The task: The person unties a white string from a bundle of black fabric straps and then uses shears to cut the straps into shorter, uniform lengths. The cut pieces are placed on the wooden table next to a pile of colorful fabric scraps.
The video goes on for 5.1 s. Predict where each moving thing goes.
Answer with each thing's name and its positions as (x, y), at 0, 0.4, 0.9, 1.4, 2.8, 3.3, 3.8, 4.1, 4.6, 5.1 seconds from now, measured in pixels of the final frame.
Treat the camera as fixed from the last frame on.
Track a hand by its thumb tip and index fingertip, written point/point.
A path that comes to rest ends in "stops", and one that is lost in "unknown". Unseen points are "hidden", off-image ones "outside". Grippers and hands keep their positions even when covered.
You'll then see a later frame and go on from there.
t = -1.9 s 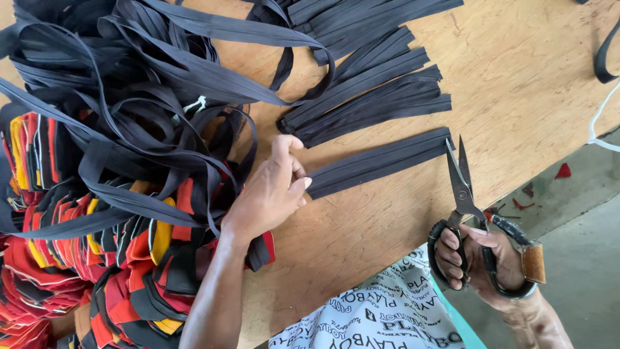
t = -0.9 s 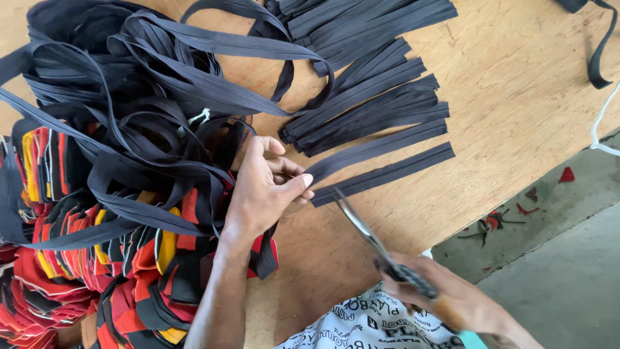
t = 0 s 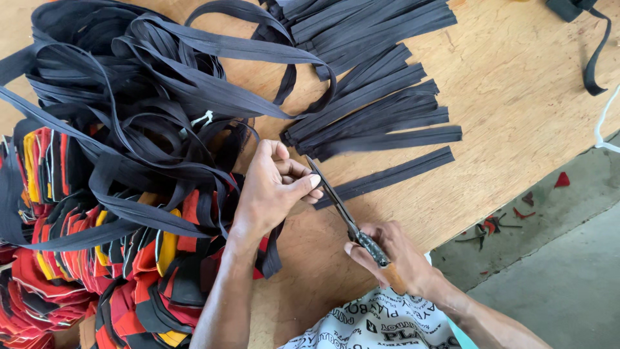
large black-handled shears: (353, 227) (392, 215) (428, 213) (439, 208) (441, 223) (464, 236) (468, 231) (470, 224) (456, 218) (468, 207)
long black zipper strap: (306, 178) (302, 249) (328, 265) (328, 265) (323, 265) (349, 201) (357, 171) (368, 162) (377, 163) (382, 165)
bunch of short black strips: (366, 105) (366, 105) (365, 109) (371, 141) (374, 27) stops
left hand: (313, 174)/(288, 159) (327, 179)/(316, 156) (392, 143)/(377, 92) (382, 141)/(387, 112) (330, 261)/(327, 266) (361, 215)/(352, 206) (388, 176)/(375, 156) (385, 158)/(381, 160) (391, 159)/(387, 160) (391, 159)/(385, 162)
right hand: (344, 246)/(366, 262) (386, 241)/(398, 258) (418, 229)/(432, 257) (426, 221)/(439, 249) (429, 244)/(440, 266) (452, 252)/(466, 281) (456, 250)/(466, 274) (458, 246)/(464, 269) (466, 240)/(451, 264) (482, 229)/(456, 252)

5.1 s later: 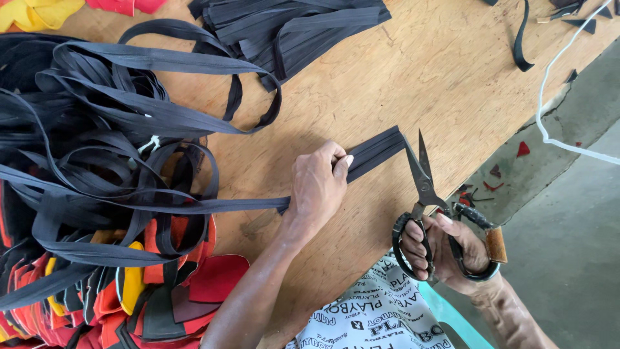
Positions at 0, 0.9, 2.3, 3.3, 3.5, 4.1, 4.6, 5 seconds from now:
large black-handled shears: (427, 194) (423, 194) (345, 252) (320, 231) (321, 217) (391, 212) (429, 212) (424, 199)
long black zipper strap: (339, 165) (276, 203) (260, 194) (259, 191) (255, 195) (305, 182) (363, 148) (368, 149)
short black zipper strip: hidden hidden hidden (336, 144) (346, 135) stops
left hand: (350, 157)/(344, 160) (282, 200)/(278, 181) (266, 192)/(242, 178) (268, 190)/(249, 186) (268, 192)/(265, 186) (326, 180)/(326, 165) (386, 143)/(368, 126) (384, 144)/(365, 125)
right hand: (442, 214)/(423, 240) (437, 213)/(424, 236) (350, 284)/(349, 276) (322, 253)/(335, 259) (320, 244)/(333, 254) (397, 251)/(397, 259) (434, 248)/(432, 261) (431, 228)/(428, 245)

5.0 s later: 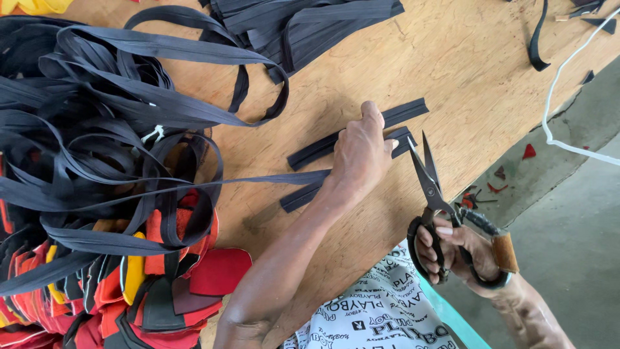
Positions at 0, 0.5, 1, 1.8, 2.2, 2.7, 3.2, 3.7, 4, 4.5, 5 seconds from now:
large black-handled shears: (434, 199) (438, 192) (438, 192) (438, 194) (354, 249) (325, 233) (321, 235) (384, 229) (428, 187) (438, 173) (413, 176)
long black zipper strap: (378, 145) (352, 158) (265, 197) (261, 196) (263, 193) (262, 191) (259, 192) (235, 194) (232, 191) (203, 204) (203, 204)
short black zipper strip: (353, 134) (353, 134) (353, 134) (353, 134) (353, 134) (353, 134) (353, 134) (353, 134) (349, 130) (325, 122) (330, 111)
short black zipper strip: hidden hidden hidden hidden hidden (336, 145) (342, 142) (342, 142) (351, 135) (328, 140) (340, 126)
left hand: (395, 141)/(375, 121) (372, 161)/(356, 142) (273, 195)/(260, 176) (267, 192)/(250, 168) (271, 189)/(246, 169) (274, 187)/(245, 172) (270, 183)/(250, 171) (311, 182)/(308, 148) (286, 174)/(303, 149) (259, 188)/(257, 141) (271, 187)/(285, 155)
right hand: (440, 228)/(436, 246) (445, 217)/(442, 237) (448, 217)/(443, 237) (440, 224)/(441, 244) (360, 281)/(357, 263) (329, 271)/(331, 239) (318, 257)/(338, 268) (397, 259)/(413, 273) (431, 212)/(444, 230) (432, 204)/(446, 225) (414, 203)/(429, 224)

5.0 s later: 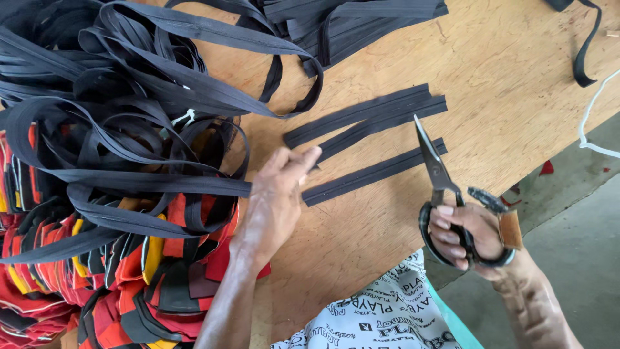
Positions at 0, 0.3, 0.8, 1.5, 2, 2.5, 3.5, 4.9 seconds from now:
large black-handled shears: (441, 180) (450, 187) (455, 176) (464, 207) (467, 207) (462, 207) (464, 195) (421, 235)
long black zipper strap: (240, 189) (240, 189) (300, 179) (310, 197) (314, 178) (403, 145) (407, 145) (289, 180)
left hand: (299, 179)/(316, 148) (291, 174)/(301, 138) (316, 180)/(310, 173) (322, 198)/(323, 182) (326, 178)/(319, 168) (417, 144)/(407, 121) (416, 149)/(402, 124) (294, 182)/(272, 157)
right hand: (439, 208)/(452, 230) (446, 213)/(456, 235) (450, 203)/(460, 225) (462, 235)/(472, 252) (466, 237)/(474, 251) (459, 238)/(469, 246) (475, 223)/(465, 240) (438, 262)/(427, 260)

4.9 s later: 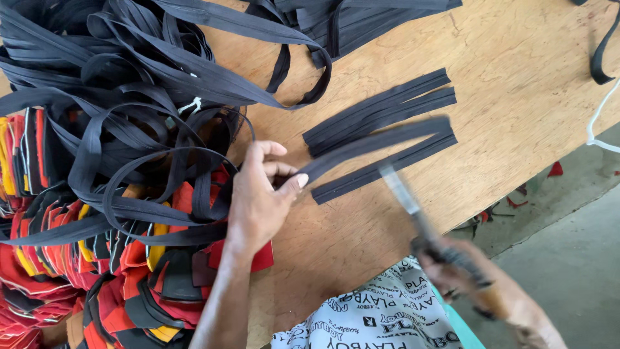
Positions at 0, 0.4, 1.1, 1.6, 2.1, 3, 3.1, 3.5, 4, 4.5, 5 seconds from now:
large black-handled shears: (428, 238) (358, 229) (349, 218) (392, 205) (452, 181) (472, 208) (470, 203) (471, 198) (469, 195) (469, 195) (452, 222)
long black zipper strap: (298, 175) (303, 173) (296, 169) (293, 190) (330, 171) (416, 145) (417, 143) (404, 152) (306, 193) (299, 193) (301, 187)
short black zipper strip: hidden (382, 138) (388, 124) stops
left hand: (302, 177)/(281, 151) (310, 171)/(289, 154) (308, 167)/(286, 161) (308, 186)/(333, 157) (345, 176)/(343, 158) (429, 143)/(416, 111) (429, 144)/(416, 113) (419, 154)/(407, 119) (315, 193)/(308, 161) (306, 193)/(299, 161) (305, 187)/(290, 155)
right hand: (445, 265)/(433, 263) (361, 264)/(358, 238) (358, 236)/(366, 242) (409, 245)/(404, 255) (465, 215)/(451, 231) (480, 240)/(465, 255) (477, 235)/(462, 249) (481, 224)/(468, 244) (478, 220)/(464, 240) (480, 218)/(466, 240) (453, 244)/(443, 256)

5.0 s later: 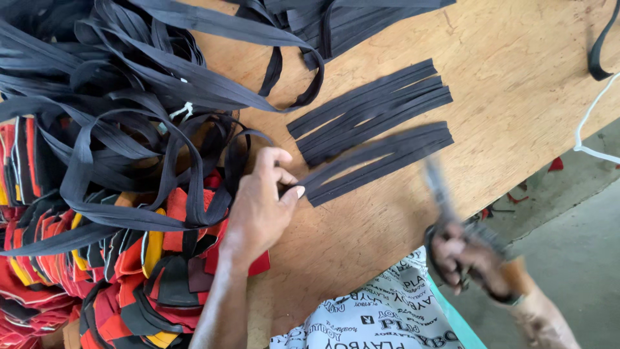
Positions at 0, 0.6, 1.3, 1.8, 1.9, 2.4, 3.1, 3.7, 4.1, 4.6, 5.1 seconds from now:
large black-handled shears: (449, 219) (354, 229) (349, 223) (432, 222) (434, 218) (459, 203) (466, 206) (469, 199) (468, 197) (466, 195) (380, 246)
long black zipper strap: (295, 187) (301, 182) (300, 182) (313, 247) (317, 268) (358, 174) (413, 142) (365, 164) (295, 192) (290, 193) (292, 174)
short black zipper strip: hidden (381, 140) (379, 120) stops
left hand: (300, 187)/(284, 156) (312, 180)/(284, 157) (309, 174)/(281, 158) (267, 307)/(289, 284) (305, 272)/(335, 244) (376, 174)/(378, 163) (430, 139)/(412, 113) (379, 161)/(369, 134) (305, 190)/(292, 154) (297, 191)/(282, 159) (297, 174)/(272, 149)
right hand: (450, 241)/(442, 253) (363, 270)/(357, 234) (352, 251)/(365, 257) (424, 245)/(433, 261) (427, 239)/(439, 256) (447, 236)/(448, 243) (469, 242)/(459, 255) (480, 228)/(467, 246) (479, 224)/(464, 244) (476, 220)/(464, 241) (392, 281)/(377, 254)

